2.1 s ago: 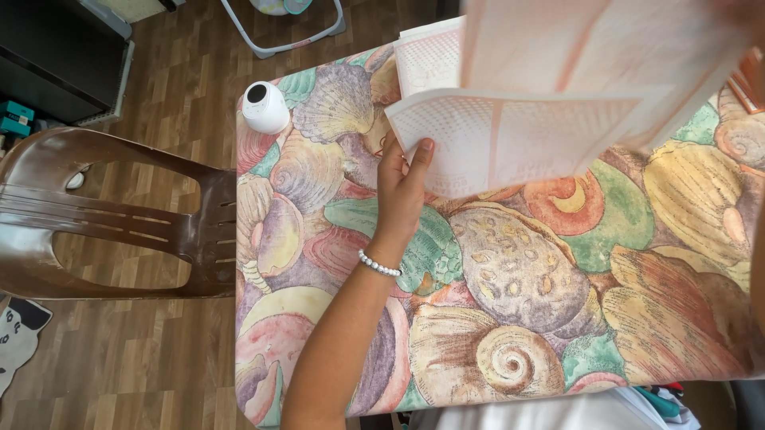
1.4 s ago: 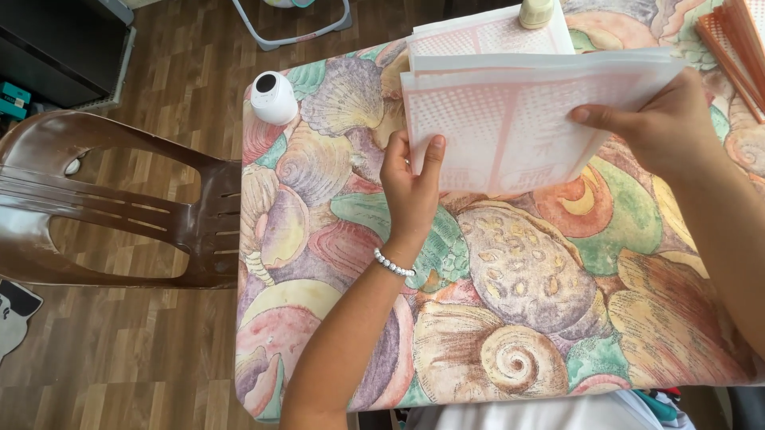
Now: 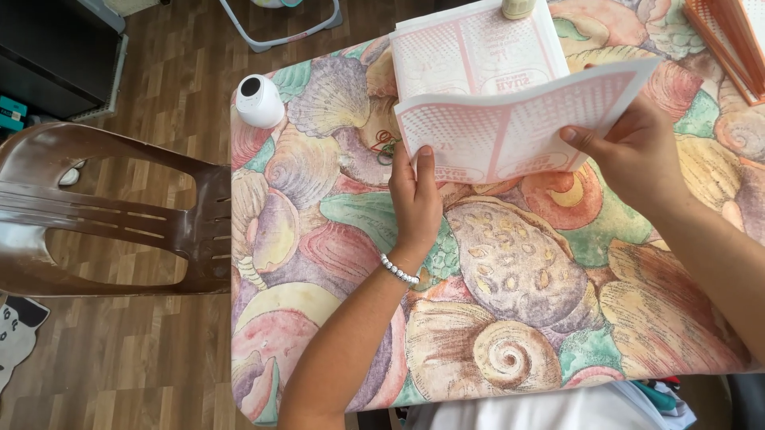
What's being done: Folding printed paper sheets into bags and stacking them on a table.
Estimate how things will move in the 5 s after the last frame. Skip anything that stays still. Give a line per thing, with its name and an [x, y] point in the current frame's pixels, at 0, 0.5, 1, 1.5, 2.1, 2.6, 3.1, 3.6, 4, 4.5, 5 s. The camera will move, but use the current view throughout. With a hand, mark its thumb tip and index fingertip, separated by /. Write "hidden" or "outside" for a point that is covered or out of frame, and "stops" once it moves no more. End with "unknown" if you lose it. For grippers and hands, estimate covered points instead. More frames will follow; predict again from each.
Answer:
orange and white printed Waffle Haus paper sheets: [509, 131] [508, 127] [508, 125] [508, 125] [506, 121] [508, 119] [507, 120] [501, 157] [532, 246] stops
left hand: [424, 150]/[430, 140] [422, 151]/[426, 139] [425, 154]/[430, 145] [423, 155]/[430, 154] [424, 154]/[431, 144] [426, 153]/[430, 139] [428, 154]/[434, 138] [440, 187]/[454, 176] [424, 206]/[425, 191] [444, 196]/[451, 182] [452, 195]/[453, 190]
right hand: [566, 132]/[581, 88] [566, 130]/[570, 114] [561, 137]/[562, 122] [557, 141]/[559, 125] [555, 141]/[555, 129] [555, 141]/[555, 129] [531, 107]/[580, 22] [501, 95]/[501, 102] [488, 184]/[490, 189] [493, 189]/[490, 191] [494, 185]/[492, 185]

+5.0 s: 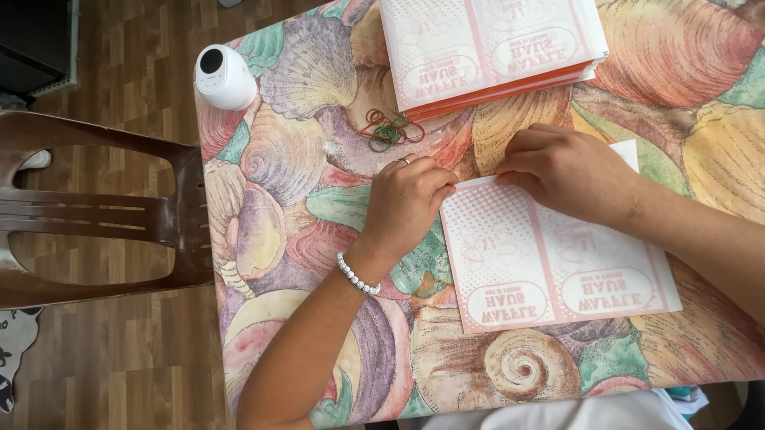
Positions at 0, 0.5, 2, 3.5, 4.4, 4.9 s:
left hand: [453, 188]/[455, 183] [445, 190]/[455, 186] [463, 184]/[448, 210] [475, 218]/[500, 180] [486, 225]/[505, 181] [491, 219]/[509, 179]
right hand: [503, 176]/[500, 175] [535, 185]/[511, 183] [531, 191]/[488, 184] [542, 193]/[528, 186] [613, 182]/[603, 179] [640, 179]/[624, 182]

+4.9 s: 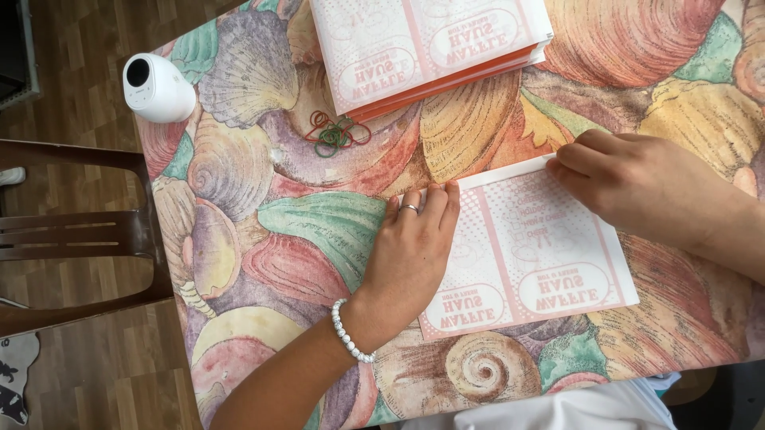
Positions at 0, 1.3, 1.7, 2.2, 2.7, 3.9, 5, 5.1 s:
orange and white printed Waffle Haus paper sheets: [507, 245] [508, 246] [512, 247] [504, 247] [503, 250] [524, 175] [480, 245] [480, 243]
left hand: [437, 223]/[452, 180] [451, 213]/[495, 167] [447, 212]/[492, 170] [403, 220]/[432, 186] [431, 218]/[433, 191] [423, 209]/[435, 191] [390, 232]/[379, 203] [400, 235]/[384, 197]
right hand: [590, 169]/[573, 173] [581, 174]/[527, 161] [630, 161]/[598, 148] [577, 172]/[556, 160] [558, 171]/[532, 165] outside [390, 169]/[381, 162] [391, 170]/[381, 164]

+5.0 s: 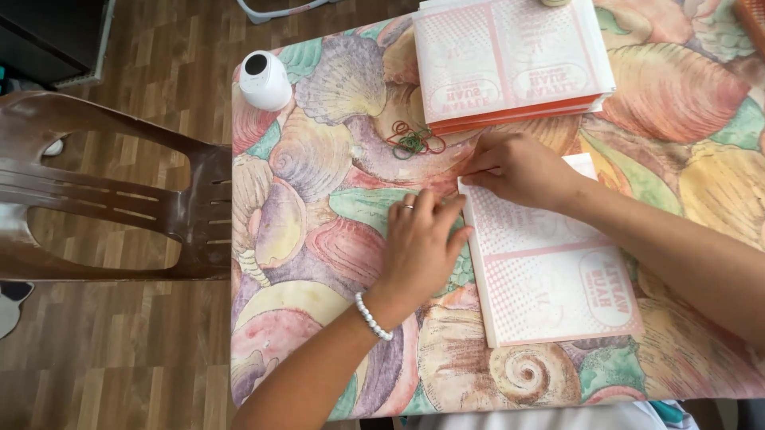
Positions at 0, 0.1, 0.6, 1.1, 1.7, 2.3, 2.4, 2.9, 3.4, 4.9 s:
left hand: [469, 227]/[460, 202] [473, 233]/[464, 198] [474, 233]/[457, 186] [475, 232]/[460, 183] [475, 232]/[458, 185] [477, 232]/[457, 185] [476, 232]/[459, 182] [477, 230]/[489, 173] [486, 229]/[493, 178] [497, 201]/[523, 176]
right hand: [468, 178]/[461, 171] [469, 179]/[460, 173] [466, 180]/[463, 174] [481, 188]/[483, 188] [497, 186]/[503, 192] [500, 186]/[497, 191] [499, 186]/[496, 190] [545, 187]/[524, 182] [533, 191]/[515, 186] [577, 183]/[551, 175]

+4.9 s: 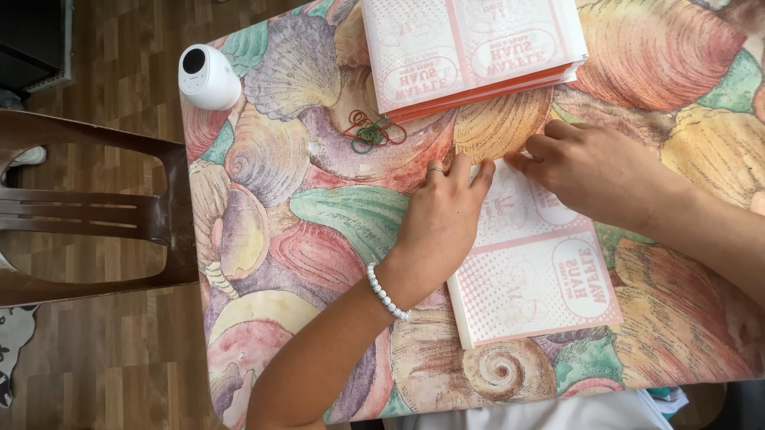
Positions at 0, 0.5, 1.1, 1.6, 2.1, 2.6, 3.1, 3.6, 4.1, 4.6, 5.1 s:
orange and white printed Waffle Haus paper sheets: [526, 241] [524, 245] [522, 246] [521, 249] [548, 185] [564, 150] [552, 188] [529, 185] [518, 193] [513, 205] [504, 202]
left hand: [460, 194]/[485, 164] [455, 195]/[486, 164] [460, 194]/[476, 172] [478, 196]/[459, 177] [476, 168]/[450, 124] [466, 170]/[473, 156] [437, 148]/[443, 120] [444, 153]/[450, 128] [457, 237]/[366, 138] [439, 218]/[431, 191] [431, 215]/[422, 194]
right hand: [546, 167]/[518, 159] [589, 157]/[568, 150] [561, 167]/[545, 158] [567, 180]/[562, 118] [602, 148]/[602, 123] [613, 154]/[605, 123] [655, 161]/[607, 160] [649, 207]/[601, 110] [523, 187]/[540, 113] [533, 185]/[551, 143] [525, 190]/[538, 150]

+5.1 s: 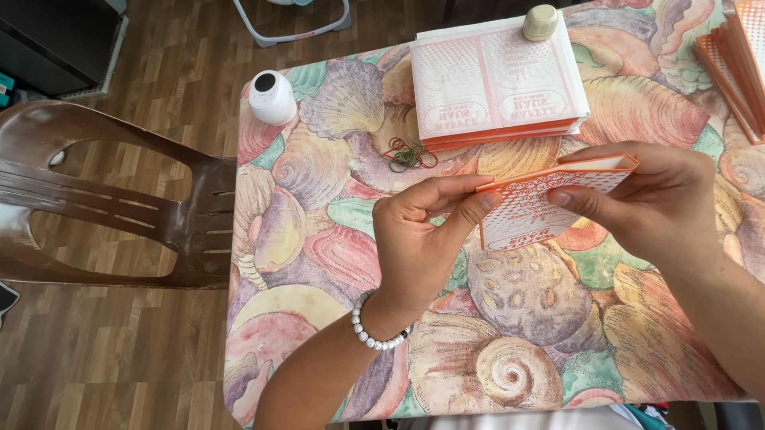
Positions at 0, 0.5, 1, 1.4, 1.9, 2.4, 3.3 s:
orange and white printed Waffle Haus paper sheets: [544, 201] [526, 218] [512, 232] [534, 207] [535, 209] [546, 224] [558, 215]
left hand: [494, 198]/[487, 184] [487, 195]/[482, 187] [491, 199]/[486, 196] [484, 188]/[478, 187] [490, 194]/[487, 189] [487, 190]/[487, 184] [498, 216]/[504, 200]
right hand: [555, 199]/[567, 169] [576, 217]/[602, 186] [577, 265]/[558, 217] [593, 237]/[585, 163] [595, 175]/[605, 162] [543, 151]/[559, 137] [528, 260]/[530, 258]

